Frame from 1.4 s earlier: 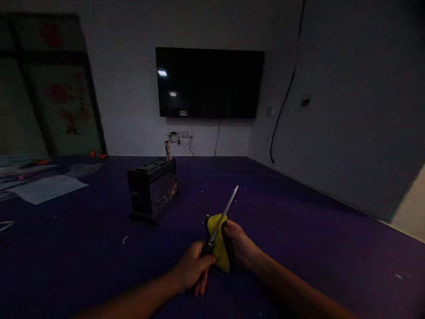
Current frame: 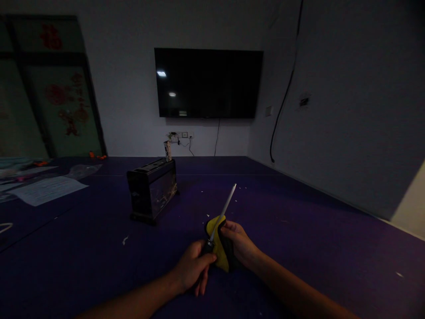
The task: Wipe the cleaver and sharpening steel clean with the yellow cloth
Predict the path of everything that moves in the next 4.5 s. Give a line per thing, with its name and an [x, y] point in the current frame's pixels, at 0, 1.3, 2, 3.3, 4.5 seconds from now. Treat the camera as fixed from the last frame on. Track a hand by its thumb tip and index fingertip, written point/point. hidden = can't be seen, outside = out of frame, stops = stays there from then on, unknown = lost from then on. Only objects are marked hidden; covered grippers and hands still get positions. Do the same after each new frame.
sharpening steel with black handle: [217, 226] [220, 226] [223, 230] [221, 228] [224, 231]
yellow cloth with dark backing: [220, 242] [222, 241] [232, 232] [225, 238] [237, 228]
right hand: [219, 232]/[218, 231] [220, 231]/[217, 226] [232, 216]/[230, 213] [222, 225]/[219, 225] [238, 208]/[236, 206]

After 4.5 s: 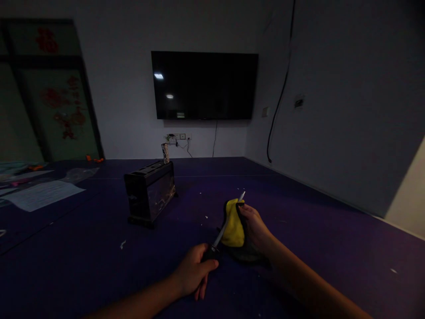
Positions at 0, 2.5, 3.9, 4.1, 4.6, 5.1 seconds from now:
yellow cloth with dark backing: [234, 229] [235, 231] [243, 228] [243, 228] [239, 230] hidden
right hand: [235, 209]/[233, 208] [234, 208]/[230, 211] [247, 203]/[245, 204] [246, 204]/[243, 205] [242, 206]/[239, 208] unknown

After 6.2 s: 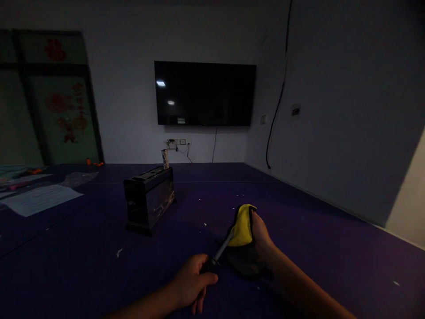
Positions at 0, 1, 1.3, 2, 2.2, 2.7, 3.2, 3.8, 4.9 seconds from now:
sharpening steel with black handle: [226, 243] [227, 242] [226, 242] [227, 242] [226, 242] [226, 242] [225, 240] [216, 236] [211, 225]
yellow cloth with dark backing: [243, 237] [245, 236] [244, 237] [244, 239] [244, 237] [246, 237] [243, 236] [225, 250] [216, 270]
left hand: [217, 277]/[214, 273] [216, 279]/[214, 274] [216, 278]/[214, 273] [217, 278]/[215, 271] [217, 277]/[214, 272] [217, 278]/[214, 273] [217, 277]/[214, 273] [214, 270]/[212, 267] [203, 253]/[197, 255]
right hand: [247, 212]/[243, 213] [250, 210]/[246, 211] [248, 210]/[244, 212] [248, 209]/[246, 214] [247, 209]/[245, 211] [248, 209]/[248, 209] [247, 209]/[243, 211] [222, 226]/[219, 231] [208, 252]/[204, 256]

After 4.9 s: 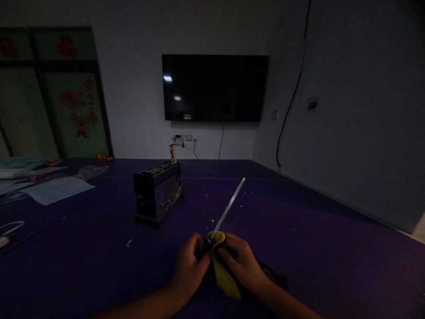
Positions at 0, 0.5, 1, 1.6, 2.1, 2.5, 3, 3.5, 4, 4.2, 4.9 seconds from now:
left hand: [212, 249]/[206, 251] [216, 256]/[218, 256] [212, 253]/[214, 255] [215, 258]/[217, 263] [212, 249]/[213, 253] [214, 255]/[216, 259] [212, 247]/[213, 253] [214, 255]/[215, 260] [212, 250]/[213, 255] [213, 256]/[214, 264] [216, 253]/[215, 248]

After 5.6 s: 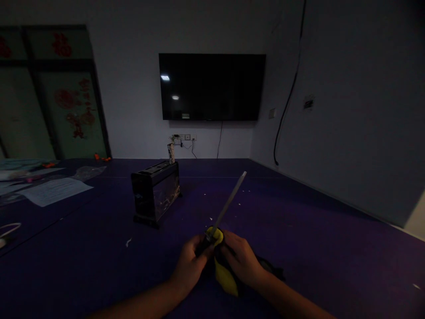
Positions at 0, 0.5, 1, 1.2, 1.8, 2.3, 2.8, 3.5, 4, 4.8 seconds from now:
sharpening steel with black handle: [220, 217] [212, 216] [220, 223] [216, 219] [224, 226] [223, 222] [219, 220] [215, 218] stops
left hand: [215, 246]/[214, 242] [218, 251]/[209, 253] [216, 264]/[210, 264] [215, 258]/[208, 260] [217, 267]/[212, 273] [217, 253]/[214, 250] [218, 257]/[213, 265] [217, 259]/[210, 266] stops

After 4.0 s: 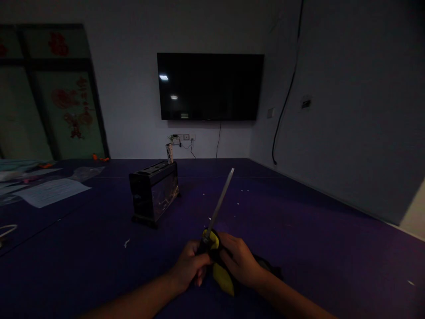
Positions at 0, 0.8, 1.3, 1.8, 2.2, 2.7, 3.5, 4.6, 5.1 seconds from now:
sharpening steel with black handle: [214, 218] [212, 219] [207, 216] [213, 219] [208, 217] [218, 221] [209, 215] [127, 152] [115, 166]
left hand: [215, 258]/[207, 267] [214, 258]/[207, 266] [211, 253]/[206, 261] [212, 257]/[210, 263] [211, 252]/[207, 259] [215, 261]/[209, 269] [211, 255]/[206, 259] [107, 166]/[85, 164] [92, 171]/[80, 168]
right hand: [222, 252]/[212, 252] [223, 248]/[214, 247] [224, 249]/[215, 247] [222, 249]/[218, 252] [224, 247]/[218, 248] [223, 248]/[216, 249] [224, 238]/[216, 240] [226, 246]/[223, 251] [227, 247]/[225, 252]

